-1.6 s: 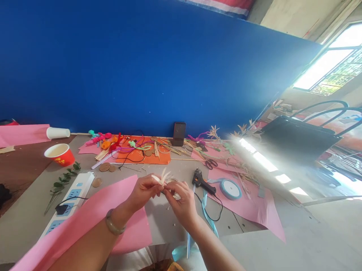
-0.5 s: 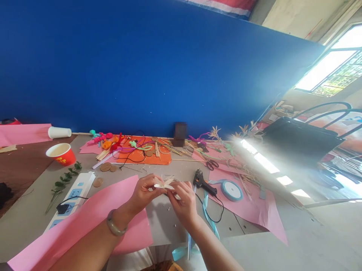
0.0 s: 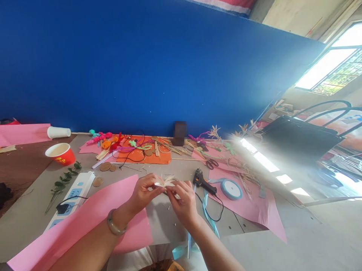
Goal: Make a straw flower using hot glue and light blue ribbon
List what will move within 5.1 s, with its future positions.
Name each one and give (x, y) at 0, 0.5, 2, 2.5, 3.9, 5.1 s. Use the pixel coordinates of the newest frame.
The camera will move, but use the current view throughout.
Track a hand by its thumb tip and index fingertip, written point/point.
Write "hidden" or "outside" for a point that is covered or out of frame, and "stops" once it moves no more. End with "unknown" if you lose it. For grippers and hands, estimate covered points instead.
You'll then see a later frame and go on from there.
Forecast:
pale straw flower: (165, 183) (165, 182) (165, 181) (165, 182) (158, 175) (152, 166)
left hand: (165, 189)/(163, 191) (165, 188)/(162, 193) (163, 187)/(163, 192) (164, 187)/(165, 191) (159, 179)/(157, 183) (155, 172)/(153, 175)
right hand: (168, 188)/(167, 192) (167, 188)/(166, 193) (169, 185)/(167, 191) (168, 185)/(169, 192) (180, 181)/(178, 178) (171, 173)/(171, 176)

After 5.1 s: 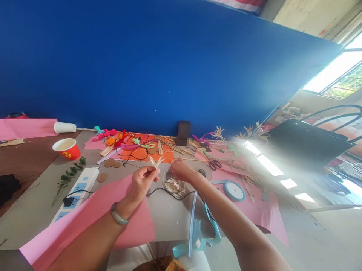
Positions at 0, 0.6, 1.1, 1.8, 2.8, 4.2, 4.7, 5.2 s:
pale straw flower: (156, 164) (159, 166) (165, 176) (164, 178) (164, 177) (165, 176) (167, 180) (167, 180)
thin wire strand: hidden (172, 174) (172, 179) (170, 181) (169, 175) hidden hidden hidden
left hand: (158, 170)/(157, 173) (162, 173)/(159, 176) (166, 179)/(163, 183) (168, 185)/(163, 187) (168, 182)/(162, 186) (166, 181)/(163, 184) (162, 184)/(164, 182) (162, 184)/(163, 182)
right hand: (173, 172)/(174, 175) (179, 171)/(182, 168) (179, 183)/(181, 183) (175, 180)/(173, 182) (173, 180)/(172, 182) (173, 177)/(174, 183) (170, 182)/(169, 186) (169, 184)/(169, 190)

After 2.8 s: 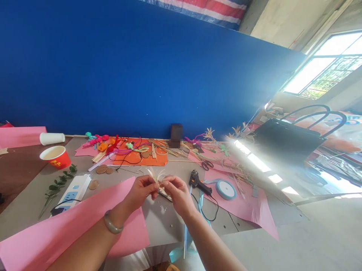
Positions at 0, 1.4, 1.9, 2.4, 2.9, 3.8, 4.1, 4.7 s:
right hand: (165, 182)/(165, 184) (165, 179)/(166, 185) (162, 184)/(161, 188) (162, 186)/(162, 192) (164, 184)/(164, 190) (160, 186)/(160, 190) (159, 185)/(158, 189) (159, 185)/(158, 187)

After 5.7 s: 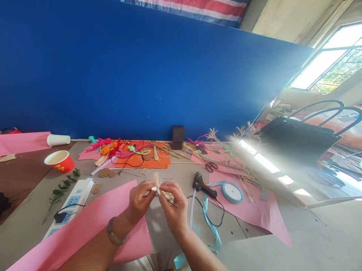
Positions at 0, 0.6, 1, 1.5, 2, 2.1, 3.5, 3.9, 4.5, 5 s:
left hand: (154, 189)/(158, 189) (156, 191)/(159, 190) (157, 191)/(160, 191) (161, 194)/(163, 195) (163, 194)/(160, 198) (163, 194)/(160, 198) (164, 194)/(161, 189) (163, 192)/(162, 189) (163, 191)/(161, 192) (163, 191)/(160, 194)
right hand: (160, 191)/(158, 190) (163, 188)/(164, 192) (167, 185)/(167, 190) (168, 183)/(169, 189) (168, 180)/(169, 187) (168, 180)/(169, 187) (165, 187)/(164, 193) stops

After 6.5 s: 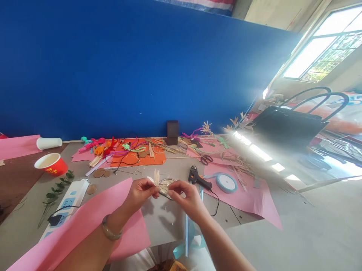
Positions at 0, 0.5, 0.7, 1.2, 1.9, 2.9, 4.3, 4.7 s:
black hot glue gun: (197, 178) (197, 178) (197, 178) (197, 178) (197, 178) (196, 177) (173, 196) (173, 195)
right hand: (170, 189)/(169, 189) (159, 186)/(161, 192) (160, 185)/(161, 191) (157, 184)/(158, 191) (156, 184)/(157, 191) (204, 187)/(200, 179) (174, 205)/(173, 214) (173, 204)/(172, 211)

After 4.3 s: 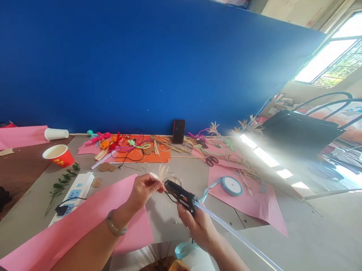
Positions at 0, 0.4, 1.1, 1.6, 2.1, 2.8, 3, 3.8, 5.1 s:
black hot glue gun: (181, 196) (181, 195) (180, 196) (180, 196) (181, 195) (180, 196) (180, 196) (180, 196) (211, 179)
right hand: (181, 205)/(179, 214) (180, 204)/(178, 210) (179, 203)/(180, 208) (179, 203)/(180, 208) (180, 202)/(181, 208) (180, 203)/(181, 208) (180, 202)/(181, 208) (180, 202)/(181, 208) (214, 184)/(216, 178)

